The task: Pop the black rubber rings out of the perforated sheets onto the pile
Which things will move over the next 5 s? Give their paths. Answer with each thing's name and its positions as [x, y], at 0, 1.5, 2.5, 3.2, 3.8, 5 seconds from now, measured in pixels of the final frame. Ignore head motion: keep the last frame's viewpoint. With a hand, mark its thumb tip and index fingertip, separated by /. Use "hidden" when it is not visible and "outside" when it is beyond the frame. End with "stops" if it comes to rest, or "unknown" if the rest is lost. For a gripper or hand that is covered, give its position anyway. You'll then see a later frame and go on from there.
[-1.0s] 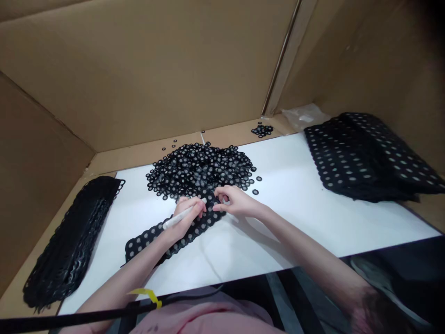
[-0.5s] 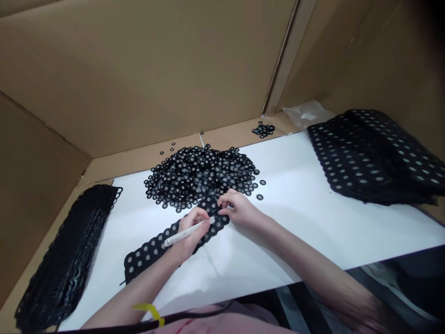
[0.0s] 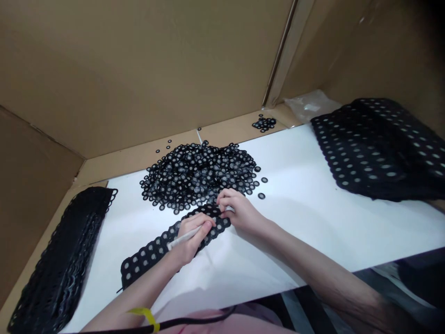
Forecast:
white pen-like tool: [189, 235] [181, 246] [188, 241] [167, 224] [176, 228] [171, 232]
left hand: [208, 221]/[215, 230] [208, 233]/[209, 248] [212, 231]/[213, 245] [181, 212]/[192, 225] [194, 213]/[199, 226] [189, 219]/[190, 238]
right hand: [224, 212]/[224, 216] [226, 223]/[233, 221] [228, 219]/[233, 221] [203, 205]/[210, 207] [207, 205]/[211, 210] [209, 203]/[213, 205]

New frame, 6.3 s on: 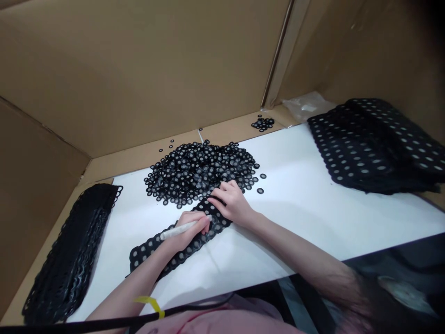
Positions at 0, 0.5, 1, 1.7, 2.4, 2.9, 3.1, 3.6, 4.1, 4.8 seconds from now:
white pen-like tool: [185, 227] [193, 236] [192, 237] [175, 230] [187, 235] [176, 235] [176, 234] [184, 241] [181, 236] [178, 237]
left hand: [208, 216]/[206, 234] [214, 222]/[215, 235] [215, 225]/[216, 242] [197, 216]/[199, 237] [205, 212]/[207, 225] [197, 217]/[198, 237] [198, 216]/[198, 236] [203, 219]/[205, 234] [201, 216]/[203, 233] [201, 223]/[199, 242]

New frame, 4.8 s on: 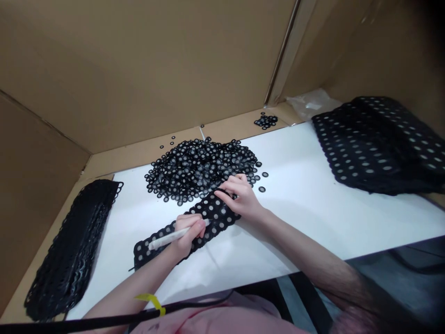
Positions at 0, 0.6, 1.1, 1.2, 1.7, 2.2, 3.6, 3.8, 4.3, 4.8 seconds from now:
white pen-like tool: [178, 235] [193, 241] [181, 241] [183, 241] [193, 246] [174, 226] [190, 219] [182, 221] [187, 220] [184, 218]
black perforated rubber sheet: [186, 229] [186, 231] [187, 228] [187, 228] [186, 230] [192, 225] [198, 225] stops
left hand: [202, 220]/[199, 240] [216, 223]/[214, 236] [207, 231]/[202, 248] [209, 230]/[205, 247] [220, 233]/[214, 244] [194, 217]/[192, 238] [209, 204]/[207, 218] [203, 208]/[200, 227] [209, 207]/[207, 225] [206, 206]/[201, 225]
right hand: [216, 192]/[219, 195] [212, 197]/[214, 201] [216, 190]/[219, 194] [216, 191]/[219, 194] [207, 199]/[211, 205] [220, 185]/[224, 189] [220, 192]/[225, 196] [222, 189]/[227, 191] stops

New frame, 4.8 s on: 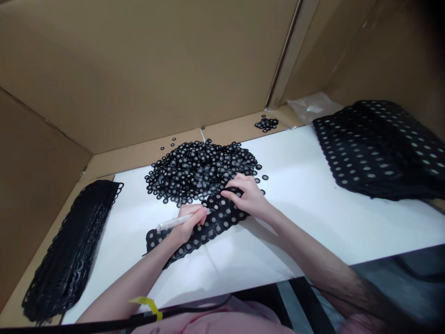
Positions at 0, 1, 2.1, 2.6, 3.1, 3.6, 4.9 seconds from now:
white pen-like tool: [183, 220] [190, 221] [190, 233] [202, 245] [187, 235] [185, 235] [183, 229]
black perforated rubber sheet: [197, 227] [199, 225] [202, 220] [200, 222] [205, 218] stops
left hand: [205, 208]/[200, 227] [214, 215]/[209, 235] [214, 224]/[209, 243] [229, 235]/[226, 239] [214, 226]/[206, 248] [211, 225]/[203, 245] [208, 217]/[202, 239]
right hand: [222, 192]/[225, 194] [222, 189]/[227, 193] [224, 186]/[229, 191] [211, 196]/[217, 203] [225, 186]/[229, 190] stops

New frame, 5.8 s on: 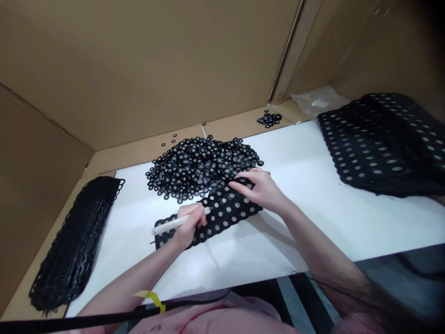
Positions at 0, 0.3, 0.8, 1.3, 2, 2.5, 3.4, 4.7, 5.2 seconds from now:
white pen-like tool: [181, 221] [184, 222] [185, 220] [184, 220] [175, 218] [183, 217] [177, 216] [188, 210] [193, 221]
black perforated rubber sheet: [210, 214] [210, 214] [210, 213] [210, 215] [210, 214] [211, 213] [211, 212] [218, 205] [218, 206]
left hand: [200, 206]/[200, 228] [207, 207]/[206, 228] [207, 205]/[207, 225] [205, 201]/[208, 219] [193, 200]/[194, 220] [204, 201]/[205, 220] [198, 204]/[192, 225] [208, 195]/[212, 215] [215, 204]/[216, 219]
right hand: [230, 182]/[235, 187] [230, 183]/[235, 189] [231, 183]/[236, 190] [232, 183]/[237, 189] [233, 181]/[239, 187] [232, 183]/[236, 189] [233, 180]/[238, 185] [238, 178]/[245, 185] [235, 182]/[241, 190]

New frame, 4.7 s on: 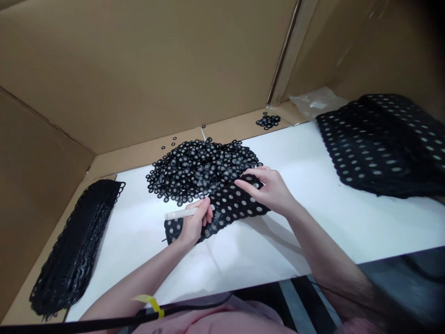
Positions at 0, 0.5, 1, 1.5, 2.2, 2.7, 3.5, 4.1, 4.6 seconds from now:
white pen-like tool: [188, 212] [192, 224] [185, 217] [187, 219] [191, 225] [203, 232] [194, 226] [202, 240] [202, 237]
black perforated rubber sheet: [217, 208] [217, 209] [222, 206] [223, 207] [223, 208] [222, 210] [225, 208] [224, 210] [226, 220]
left hand: [207, 198]/[211, 217] [214, 206]/[215, 222] [206, 202]/[208, 221] [210, 205]/[211, 223] [213, 214]/[210, 236] [229, 220]/[225, 236] [219, 219]/[213, 241] [232, 232]/[229, 244] [233, 234]/[229, 249]
right hand: [237, 180]/[244, 187] [233, 185]/[239, 192] [244, 175]/[258, 183] [244, 176]/[257, 185] [248, 177]/[257, 186] [239, 184]/[243, 189] [250, 177]/[254, 183] [246, 182]/[249, 185] [241, 196]/[240, 190]

